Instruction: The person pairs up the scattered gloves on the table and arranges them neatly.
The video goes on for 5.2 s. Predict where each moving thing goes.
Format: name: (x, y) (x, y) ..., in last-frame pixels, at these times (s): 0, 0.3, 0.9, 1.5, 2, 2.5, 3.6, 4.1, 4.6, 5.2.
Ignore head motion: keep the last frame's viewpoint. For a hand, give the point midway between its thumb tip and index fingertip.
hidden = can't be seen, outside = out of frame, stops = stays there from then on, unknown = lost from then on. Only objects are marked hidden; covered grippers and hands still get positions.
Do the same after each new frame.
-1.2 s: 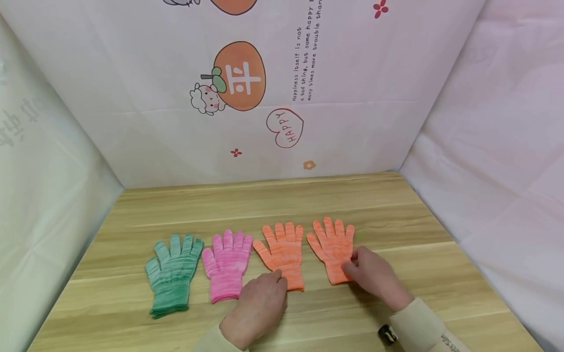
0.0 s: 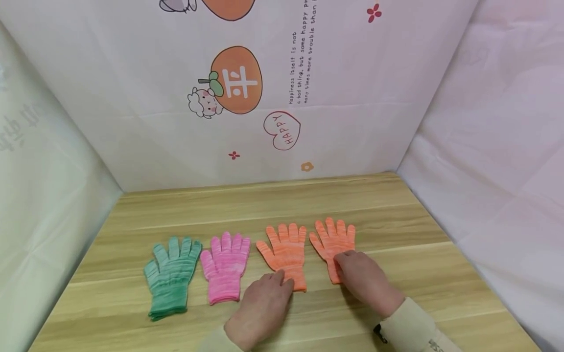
orange knit glove: (337, 248) (336, 249) (336, 249) (336, 249) (335, 249) (335, 249) (336, 251) (330, 245) (316, 243) (298, 246)
left hand: (294, 294) (295, 293) (295, 298) (295, 301) (295, 303) (295, 302) (296, 300) (294, 299) (294, 275) (291, 254)
right hand: (345, 271) (345, 270) (345, 270) (359, 262) (353, 264) (351, 262) (355, 255) (346, 246) (332, 245) (315, 246)

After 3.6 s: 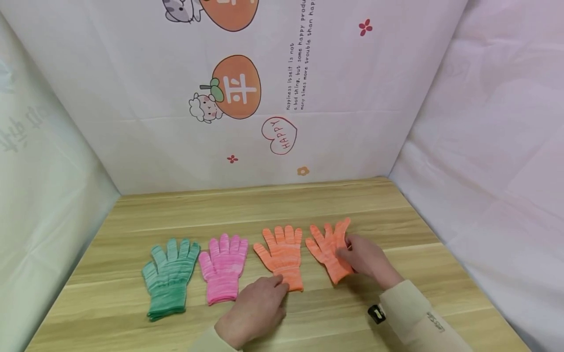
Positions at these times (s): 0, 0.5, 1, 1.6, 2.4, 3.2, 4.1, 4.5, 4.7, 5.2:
orange knit glove: (332, 250) (326, 244) (313, 242) (296, 245) (285, 246) (285, 253) stops
left hand: (294, 299) (292, 298) (291, 274) (289, 253) (282, 253) (281, 261) (284, 279) stops
right hand: (350, 254) (342, 245) (329, 244) (312, 245) (301, 251) (301, 261) stops

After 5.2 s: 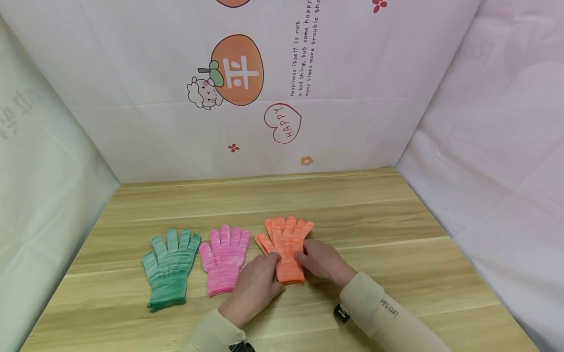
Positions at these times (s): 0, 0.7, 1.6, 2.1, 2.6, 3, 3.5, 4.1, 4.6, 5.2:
left hand: (287, 274) (289, 275) (289, 277) (287, 280) (292, 284) (273, 255) (268, 242) stops
right hand: (306, 258) (308, 257) (308, 256) (312, 248) (296, 267) (298, 274) (296, 274) (296, 274) (283, 265) (286, 270)

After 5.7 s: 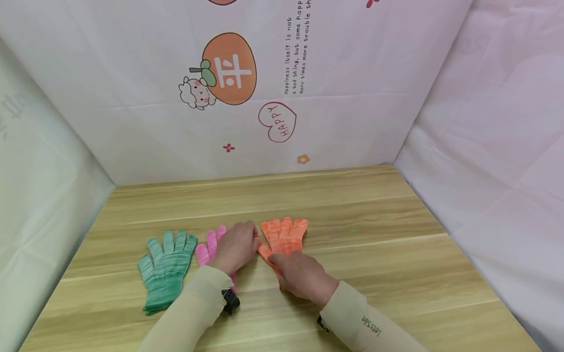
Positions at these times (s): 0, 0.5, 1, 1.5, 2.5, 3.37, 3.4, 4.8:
left hand: (263, 238) (274, 227) (271, 225) (269, 226) (275, 234) (287, 222) (287, 223) (282, 219)

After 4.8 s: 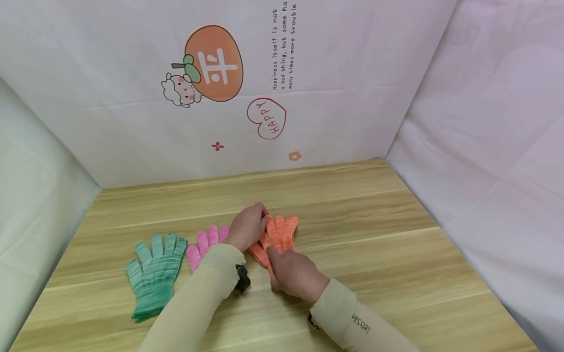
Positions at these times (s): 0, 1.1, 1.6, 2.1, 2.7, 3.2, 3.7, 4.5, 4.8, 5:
left hand: (274, 217) (281, 222) (299, 225) (300, 231) (300, 234) (292, 228) (291, 224) (291, 221) (292, 228) (287, 222)

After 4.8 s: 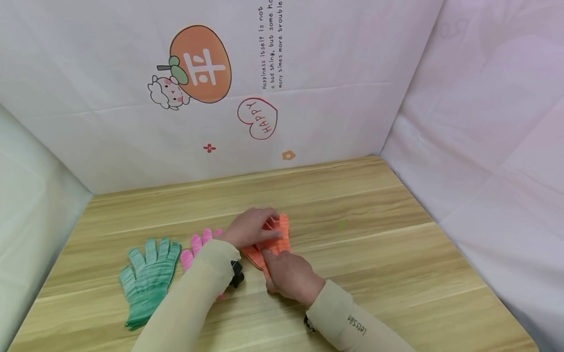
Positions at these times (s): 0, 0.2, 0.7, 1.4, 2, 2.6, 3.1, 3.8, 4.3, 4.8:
left hand: (286, 228) (281, 223) (278, 213) (287, 242) (288, 238) (272, 247) (272, 263) (278, 272) stops
right hand: (274, 269) (274, 269) (274, 269) (279, 276) (278, 275) (277, 273) (283, 259) (292, 218) (295, 223) (297, 222)

